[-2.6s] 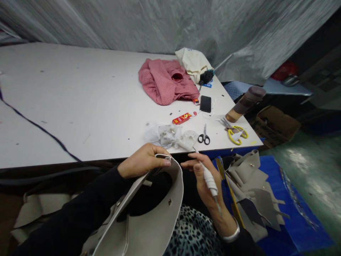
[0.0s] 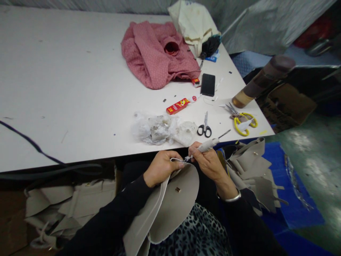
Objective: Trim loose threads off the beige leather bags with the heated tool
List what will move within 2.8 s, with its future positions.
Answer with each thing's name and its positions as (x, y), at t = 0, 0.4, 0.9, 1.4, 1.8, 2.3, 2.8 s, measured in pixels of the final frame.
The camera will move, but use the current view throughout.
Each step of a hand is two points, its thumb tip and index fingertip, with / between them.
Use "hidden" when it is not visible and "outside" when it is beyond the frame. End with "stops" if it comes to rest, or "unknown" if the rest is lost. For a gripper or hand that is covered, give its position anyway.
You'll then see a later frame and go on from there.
beige leather bag: (166, 206) (163, 206) (163, 205) (163, 206) (163, 208) (165, 209) (165, 215)
white pen-shaped heated tool: (207, 146) (224, 143) (210, 141) (220, 144) (216, 146) (208, 144) (233, 179)
left hand: (186, 166)/(182, 166) (182, 160)/(177, 159) (184, 161)/(176, 159) (185, 162)/(179, 160) (185, 162)/(180, 161) (185, 164)/(180, 162) (185, 168)/(180, 166)
right hand: (190, 147)/(190, 158) (208, 136)/(202, 142) (194, 136)/(192, 139) (201, 140)/(195, 147) (198, 144)/(194, 154) (191, 145)/(189, 155) (213, 163)/(204, 152)

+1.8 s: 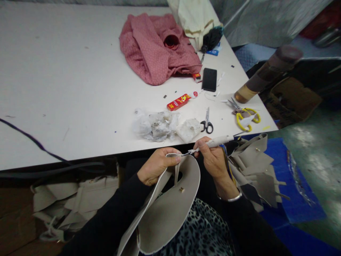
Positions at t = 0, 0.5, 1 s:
white pen-shaped heated tool: (217, 142) (210, 139) (235, 175)
right hand: (199, 139)/(195, 150) (192, 141)/(190, 151) (215, 159)/(205, 148)

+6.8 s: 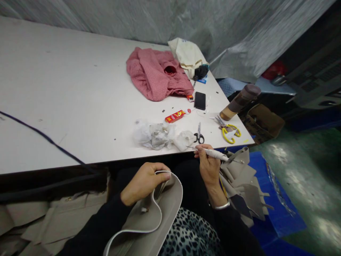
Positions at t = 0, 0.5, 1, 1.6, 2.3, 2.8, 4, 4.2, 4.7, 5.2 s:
beige leather bag: (149, 217) (154, 210) (150, 215) (153, 216) (150, 208) (148, 211) (149, 216) (148, 219) (145, 236) outside
white pen-shaped heated tool: (214, 154) (201, 154) (213, 160) (201, 156) (212, 152) (194, 157) (191, 152) (185, 151) (190, 180) (177, 201)
left hand: (171, 175)/(171, 177) (174, 172)/(173, 174) (174, 169)/(173, 171) (175, 172)/(175, 173) (169, 165)/(167, 165) (168, 165)/(166, 167) (168, 169)/(166, 171) (167, 170)/(166, 172) (165, 176)/(164, 178) (165, 189)/(162, 178)
right hand: (199, 147)/(196, 149) (189, 146)/(188, 149) (195, 150)/(191, 153) (186, 156)/(182, 166) (197, 144)/(194, 146) (183, 149)/(183, 149) (174, 153)/(173, 162) (173, 154)/(172, 163) (180, 169)/(178, 164) (160, 201)/(164, 193)

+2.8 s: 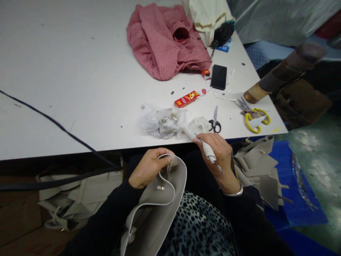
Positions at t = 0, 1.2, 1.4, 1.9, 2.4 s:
beige leather bag: (156, 205) (157, 209) (156, 212) (154, 229) (152, 255)
white pen-shaped heated tool: (208, 151) (204, 145) (198, 144) (203, 179) (187, 200)
left hand: (176, 158)/(175, 159) (177, 162)/(175, 163) (176, 163)/(175, 164) (174, 170)/(172, 172) (174, 186)/(170, 173)
right hand: (195, 141)/(195, 140) (185, 146)/(183, 155) (183, 147)/(182, 156) (190, 166)/(188, 159) (168, 199)/(172, 190)

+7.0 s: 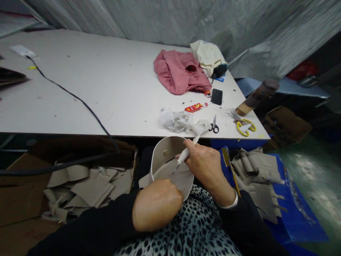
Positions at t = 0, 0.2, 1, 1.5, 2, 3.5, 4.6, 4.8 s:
beige leather bag: (170, 167) (169, 168) (169, 181) (164, 182) (152, 157) (178, 164) (178, 163) (173, 159)
white pen-shaped heated tool: (185, 154) (185, 155) (194, 159) (203, 156) (226, 143) (226, 131) (229, 129) (223, 130)
left hand: (182, 204)/(177, 215) (178, 202)/(172, 213) (176, 195)/(185, 190) (183, 156)/(192, 150) (170, 121)/(166, 121) (195, 140)/(194, 142) (192, 138)/(191, 141) (186, 131)/(184, 134)
right hand: (184, 151)/(185, 149) (189, 152)/(186, 152) (188, 155)/(187, 153) (190, 149)/(198, 153) (217, 134)/(209, 131) (212, 128)/(207, 132) (215, 124)/(210, 129) (211, 125)/(208, 127)

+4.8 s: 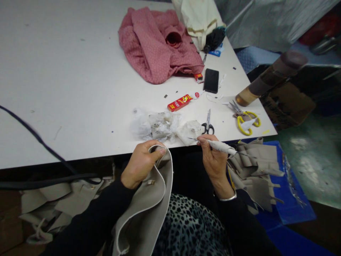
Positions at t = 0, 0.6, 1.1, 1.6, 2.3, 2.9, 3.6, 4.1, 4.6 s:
beige leather bag: (147, 205) (137, 211) (141, 220) (144, 219) (141, 234) outside (134, 222) (125, 212) (123, 205)
white pen-shaped heated tool: (221, 146) (205, 156) (212, 146) (207, 149) (211, 182) (227, 220) (219, 223) (177, 201) (161, 191)
left hand: (167, 150)/(166, 152) (162, 152)/(158, 154) (169, 161)/(166, 162) (172, 162)/(167, 161) (172, 169)/(168, 166) (138, 177)/(133, 175) (65, 244)/(67, 244) (72, 233)/(72, 234) (79, 228)/(73, 240)
right hand: (202, 138)/(199, 140) (188, 145)/(191, 145) (187, 144)/(183, 155) (181, 150)/(178, 157) (195, 163)/(187, 157) (201, 200)/(201, 195) (200, 207)/(204, 203) (164, 193)/(166, 179) (157, 182)/(159, 180)

